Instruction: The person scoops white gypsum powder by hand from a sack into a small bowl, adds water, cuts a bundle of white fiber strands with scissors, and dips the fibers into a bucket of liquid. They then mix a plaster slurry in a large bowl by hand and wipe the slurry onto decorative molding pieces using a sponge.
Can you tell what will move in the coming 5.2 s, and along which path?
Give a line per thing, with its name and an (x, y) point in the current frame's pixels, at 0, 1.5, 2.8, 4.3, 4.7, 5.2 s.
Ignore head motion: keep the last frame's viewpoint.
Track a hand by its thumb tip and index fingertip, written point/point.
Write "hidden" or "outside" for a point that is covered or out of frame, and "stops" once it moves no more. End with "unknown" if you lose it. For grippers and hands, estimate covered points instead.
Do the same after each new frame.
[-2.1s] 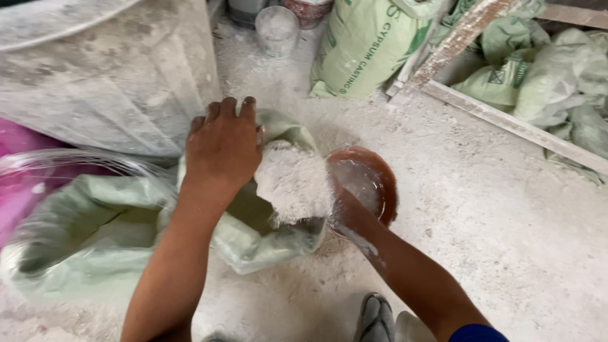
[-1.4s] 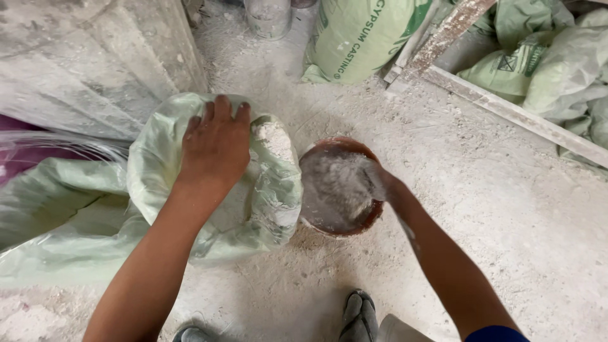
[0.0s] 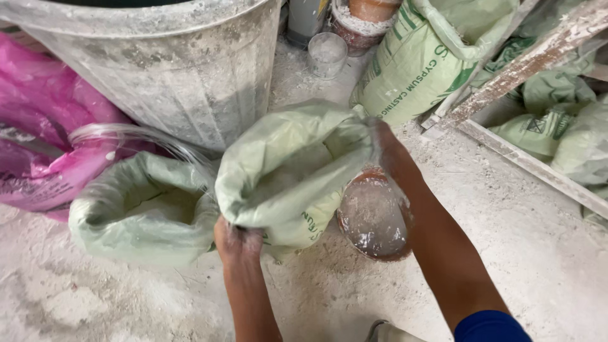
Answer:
open light green gypsum sack: (293, 173) (293, 188) (296, 194) (294, 191) (294, 191) (298, 187)
left hand: (227, 203)/(234, 189) (269, 132)/(253, 119) (263, 142)/(251, 119) (312, 149)/(296, 128) (272, 179)/(236, 144) (256, 172)/(243, 136)
right hand: (363, 116)/(351, 126) (329, 164)/(328, 167) (279, 215)/(272, 215) (387, 191)/(378, 180) (334, 198)/(325, 189) (283, 212)/(282, 208)

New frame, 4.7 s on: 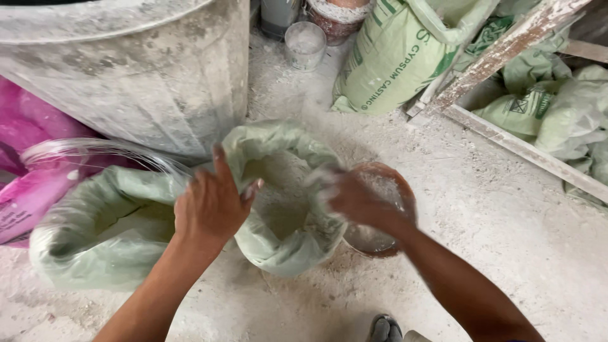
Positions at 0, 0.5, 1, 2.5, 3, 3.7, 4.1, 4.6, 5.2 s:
left hand: (258, 187)/(216, 151) (241, 180)/(224, 142) (249, 197)/(251, 155) (308, 175)/(295, 143) (299, 170)/(286, 140) (238, 165)/(257, 130) (239, 163)/(256, 130) (252, 154)/(255, 123) (280, 155)/(268, 128)
right hand: (326, 199)/(316, 190) (275, 216)/(273, 212) (261, 187)/(261, 183) (372, 168)/(358, 158) (380, 181)/(370, 173) (251, 188)/(255, 182) (263, 208)/(252, 211) (283, 166)/(268, 165) (378, 186)/(366, 184)

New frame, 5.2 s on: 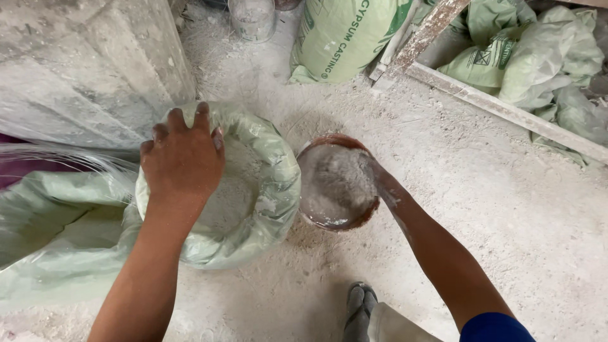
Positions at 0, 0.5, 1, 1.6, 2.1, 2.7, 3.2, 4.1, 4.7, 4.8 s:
left hand: (218, 137)/(200, 107) (202, 160)/(199, 135) (168, 154)/(185, 127) (169, 160)/(188, 130) (174, 157)/(188, 130) (203, 136)/(200, 97) (236, 146)/(234, 111) (185, 168)/(195, 132) stops
right hand: (339, 157)/(328, 156) (275, 172)/(284, 174) (235, 205)/(240, 198) (215, 181)/(219, 176) (226, 198)/(219, 200) (267, 157)/(254, 152) (332, 157)/(324, 153) (221, 176)/(222, 156) (240, 219)/(238, 207) (239, 217)/(237, 205)

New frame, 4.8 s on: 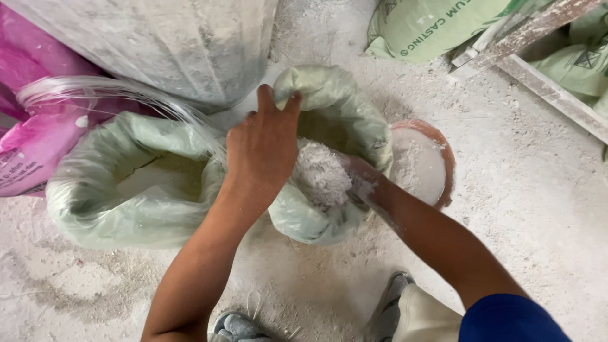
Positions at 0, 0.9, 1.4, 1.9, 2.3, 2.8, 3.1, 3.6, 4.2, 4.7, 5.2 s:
open light green gypsum sack: (328, 155) (323, 161) (323, 161) (323, 157) (324, 158) (325, 160) (319, 162) (314, 148) stops
bundle of white fiber strands: (114, 89) (114, 89) (114, 89) (114, 89) (114, 89) (114, 89) (114, 89) (114, 89) (114, 89) (114, 89) (133, 105)
left hand: (283, 128)/(294, 97) (345, 123)/(344, 88) (319, 116)/(313, 78) (273, 121)/(293, 78) (273, 124)/(297, 79) (283, 119)/(298, 75) (322, 118)/(323, 76) (358, 146)/(361, 113) (350, 134)/(358, 105) (295, 93)/(296, 62) (111, 83)/(93, 67)
right hand: (307, 189)/(304, 177) (412, 151)/(404, 149) (388, 146)/(376, 138) (290, 182)/(293, 178) (279, 152)/(283, 149) (290, 182)/(287, 177) (313, 163)/(307, 154) (409, 142)/(397, 147) (401, 156)/(398, 150) (328, 163)/(321, 154) (318, 169)/(306, 156)

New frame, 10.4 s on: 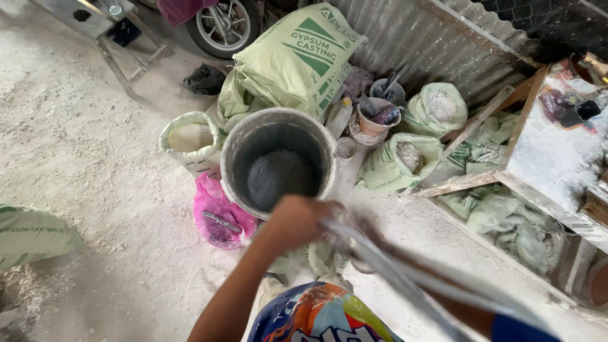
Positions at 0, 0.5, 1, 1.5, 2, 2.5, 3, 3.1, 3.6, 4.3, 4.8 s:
bundle of white fiber strands: (409, 276) (506, 216) (435, 233) (415, 262) (476, 276) (373, 292) (443, 213) (401, 232) (428, 248) (323, 258) (340, 238)
left hand: (331, 233)/(339, 217) (407, 315)/(425, 306) (334, 213)/(340, 202) (340, 262)/(357, 251) (410, 307)/(421, 289) (301, 224)/(306, 207) (378, 328)/(386, 321) (357, 312)/(367, 304) (338, 242)/(344, 235) (280, 223)/(281, 205) (220, 225)/(219, 222)
right hand: (372, 185)/(347, 165) (564, 49)/(546, 5) (415, 146)/(398, 118) (367, 167)/(349, 146) (530, 109)/(534, 67) (331, 221)/(316, 200) (402, 101)/(397, 66) (358, 124)/(346, 96) (417, 114)/(423, 81) (289, 195)/(287, 175) (329, 229)/(334, 211)

